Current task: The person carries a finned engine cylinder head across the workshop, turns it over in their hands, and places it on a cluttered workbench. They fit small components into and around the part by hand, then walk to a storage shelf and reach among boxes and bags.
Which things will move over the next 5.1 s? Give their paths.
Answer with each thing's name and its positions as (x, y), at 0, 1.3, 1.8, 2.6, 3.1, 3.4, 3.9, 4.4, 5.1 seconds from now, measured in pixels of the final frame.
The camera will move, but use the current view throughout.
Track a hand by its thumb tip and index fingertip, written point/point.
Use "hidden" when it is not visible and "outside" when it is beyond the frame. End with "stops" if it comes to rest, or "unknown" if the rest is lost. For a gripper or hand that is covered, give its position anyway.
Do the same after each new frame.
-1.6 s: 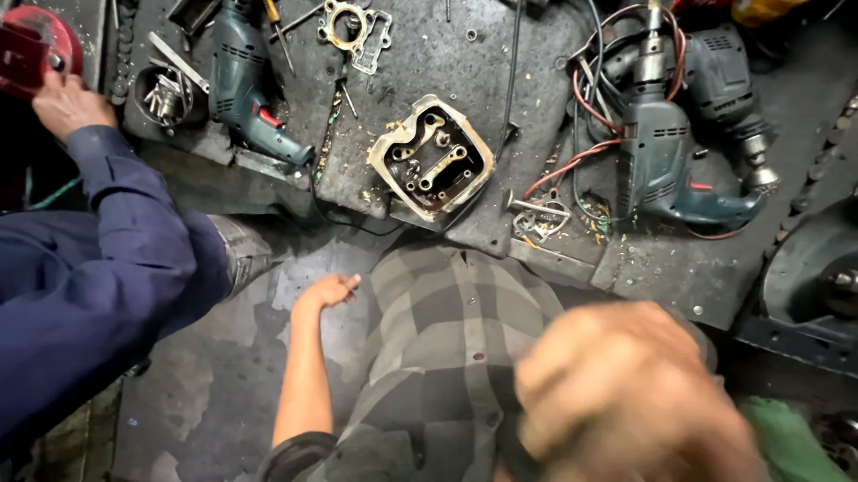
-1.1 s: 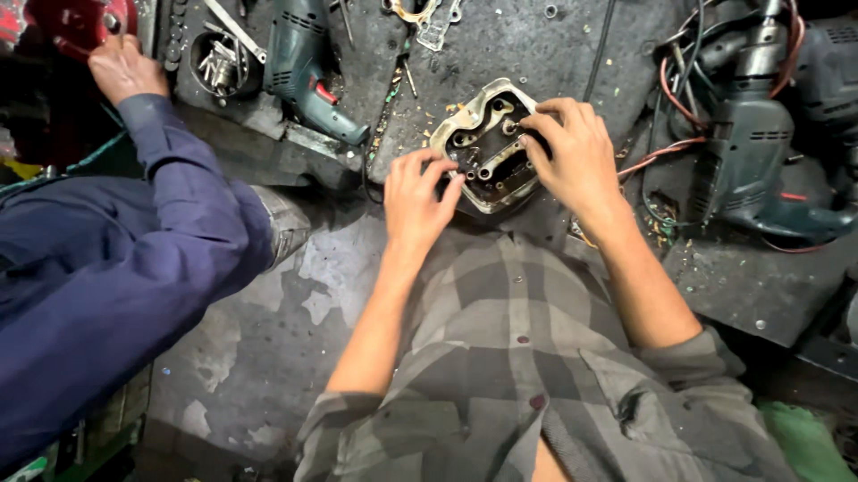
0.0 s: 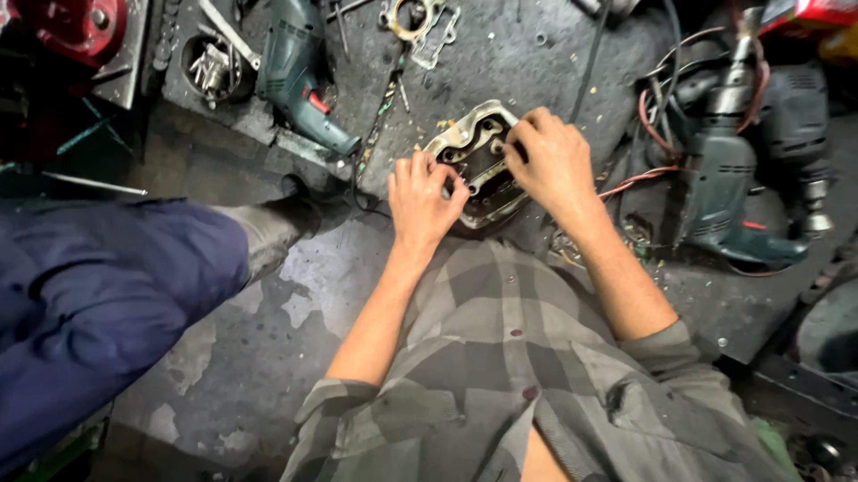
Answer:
finned metal engine cylinder head: (480, 166) (484, 147) (484, 147) (505, 133) (509, 146) (499, 148) (587, 251) (707, 427) outside
left hand: (459, 182)/(451, 180) (429, 137)/(425, 131) (428, 153)/(422, 148) (456, 167)/(448, 106) (459, 180)/(458, 115) (438, 165)/(455, 104) (522, 254)/(544, 176) (689, 360)/(665, 365) (751, 440)/(717, 438)
right hand: (506, 148)/(516, 142) outside (611, 83)/(613, 65) (553, 166)/(564, 93) (559, 202)/(573, 123) (535, 214)/(566, 131) (609, 312)/(672, 252) (751, 469)/(735, 451) outside

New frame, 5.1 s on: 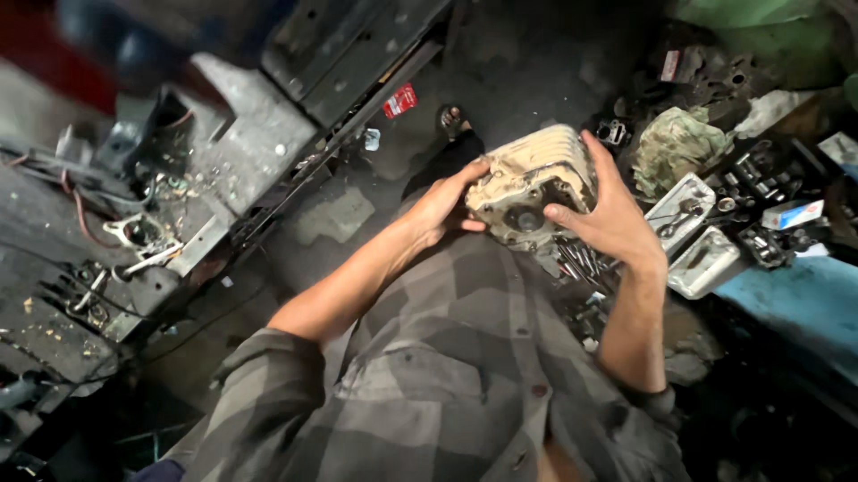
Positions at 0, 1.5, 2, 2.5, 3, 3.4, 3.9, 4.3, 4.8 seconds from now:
finned metal engine cylinder head: (530, 185) outside outside outside outside outside outside outside outside
left hand: (482, 164)/(497, 179) (523, 34)/outside (503, 70)/(498, 7) (478, 37)/outside outside outside outside outside outside
right hand: (547, 209)/(587, 135) outside outside outside outside outside outside outside outside

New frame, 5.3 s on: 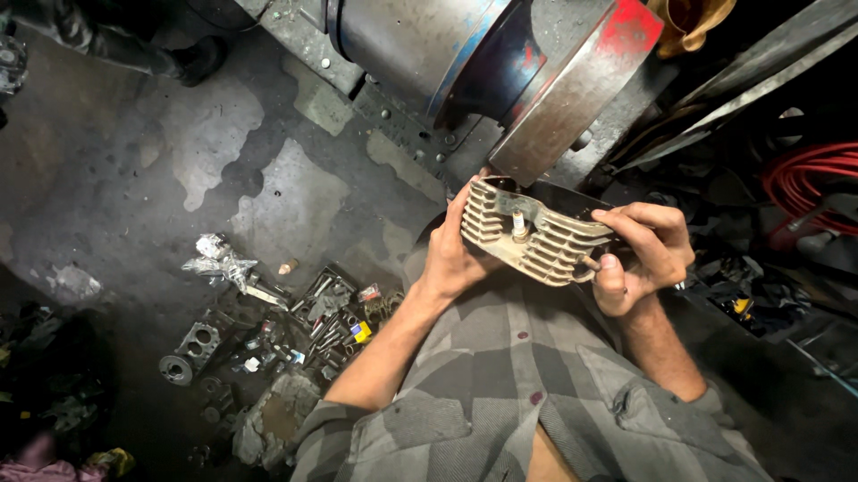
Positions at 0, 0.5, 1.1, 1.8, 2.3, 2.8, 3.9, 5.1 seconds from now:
finned metal engine cylinder head: (535, 232) (537, 231) (537, 229) (539, 227) (539, 228) (544, 236) (485, 288) (148, 97)
left hand: (517, 247)/(474, 176) (518, 248)/(477, 175) (518, 246)/(477, 174) (517, 241)/(479, 169) (517, 245)/(477, 171) (510, 246)/(479, 178) (445, 292)/(417, 250) (153, 145)/(100, 85)
right hand: (602, 258)/(605, 210) (603, 256)/(608, 209) (606, 255)/(609, 207) (605, 252)/(608, 205) (606, 255)/(609, 207) (608, 264)/(614, 220) (550, 308)/(545, 249) (184, 73)/(182, 44)

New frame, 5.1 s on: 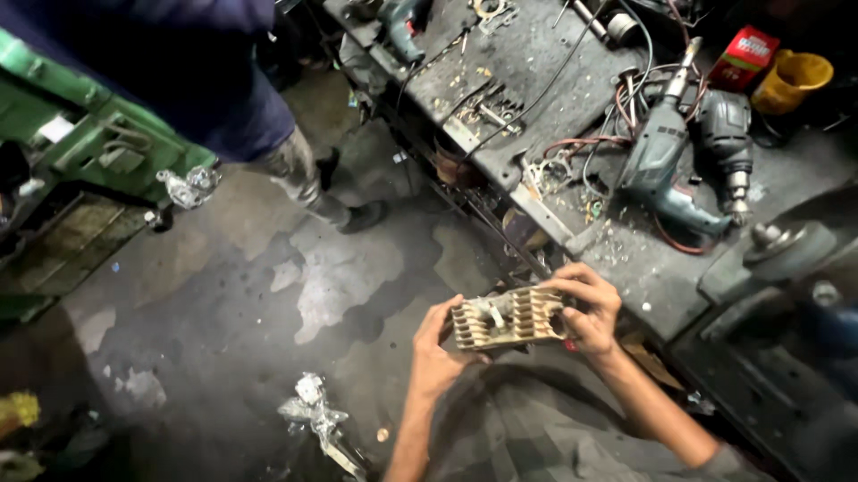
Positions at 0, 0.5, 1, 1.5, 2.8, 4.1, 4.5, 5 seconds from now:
finned metal engine cylinder head: (507, 319) (479, 200) (446, 96) (471, 94) (468, 83) (464, 94) (459, 95) (463, 102)
left hand: (491, 360)/(460, 297) (443, 222)/(428, 183) (434, 122)/(407, 90) (448, 114)/(446, 79) (452, 107)/(464, 56) (445, 117)/(455, 59) (449, 127)/(437, 78) (426, 135)/(447, 63)
right hand: (566, 315)/(550, 283) (550, 127)/(530, 117) (527, 189)/(530, 173) (554, 31)/(568, 19) (636, 81)/(637, 80) (799, 40)/outside (476, 120)/(498, 67) (476, 148)/(486, 109)

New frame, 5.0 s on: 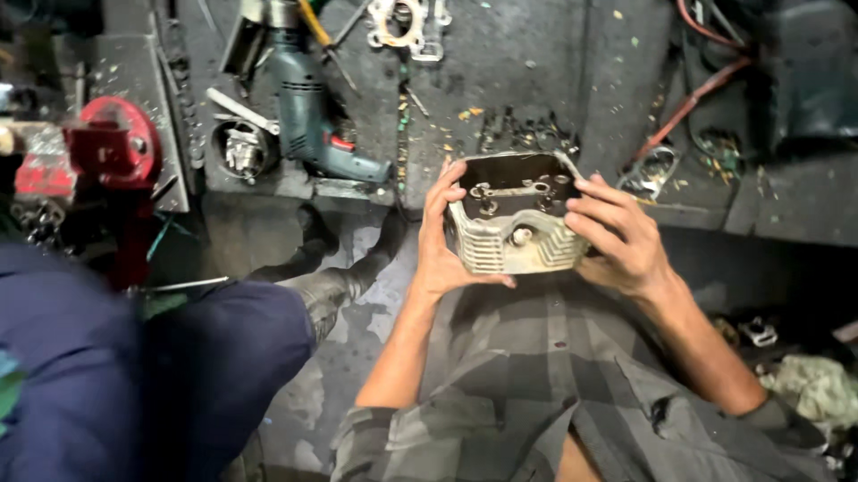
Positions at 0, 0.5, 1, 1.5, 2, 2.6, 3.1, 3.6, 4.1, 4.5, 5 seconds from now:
finned metal engine cylinder head: (517, 213) (798, 343) outside outside outside outside outside outside outside outside outside
left hand: (513, 280)/(461, 191) (736, 351)/(740, 281) outside outside outside outside outside outside outside outside outside
right hand: (571, 240)/(571, 215) (787, 382)/outside outside outside outside outside outside outside outside outside outside

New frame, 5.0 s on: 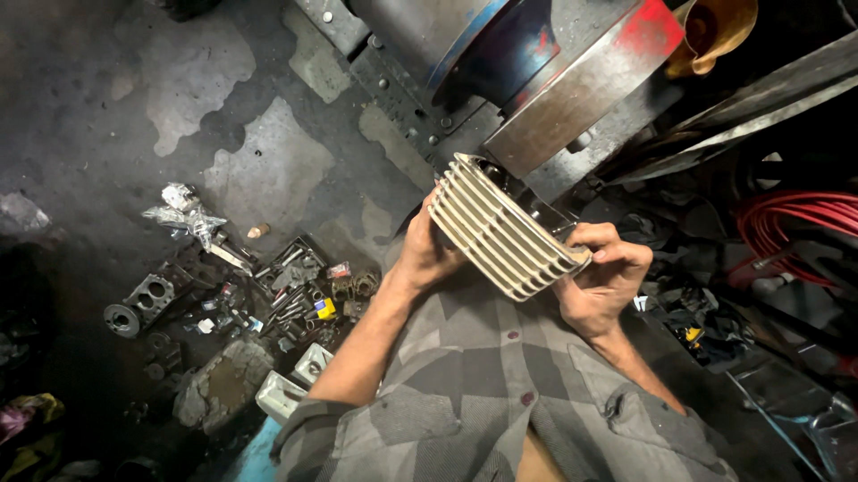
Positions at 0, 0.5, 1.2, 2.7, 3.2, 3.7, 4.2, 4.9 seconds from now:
finned metal engine cylinder head: (508, 228) (505, 226) (500, 228) (502, 222) (499, 222) (500, 220) (498, 254) (438, 266)
left hand: (480, 235)/(455, 182) (481, 238)/(453, 180) (475, 246)/(448, 180) (475, 237)/(449, 176) (478, 239)/(447, 176) (475, 235)/(445, 176) (478, 250)/(444, 208) (439, 298)/(382, 241)
right hand: (547, 263)/(602, 254) (544, 264)/(598, 255) (537, 266)/(588, 258) (542, 261)/(595, 247) (540, 262)/(591, 249) (540, 260)/(588, 246) (552, 279)/(595, 272) (485, 289)/(512, 246)

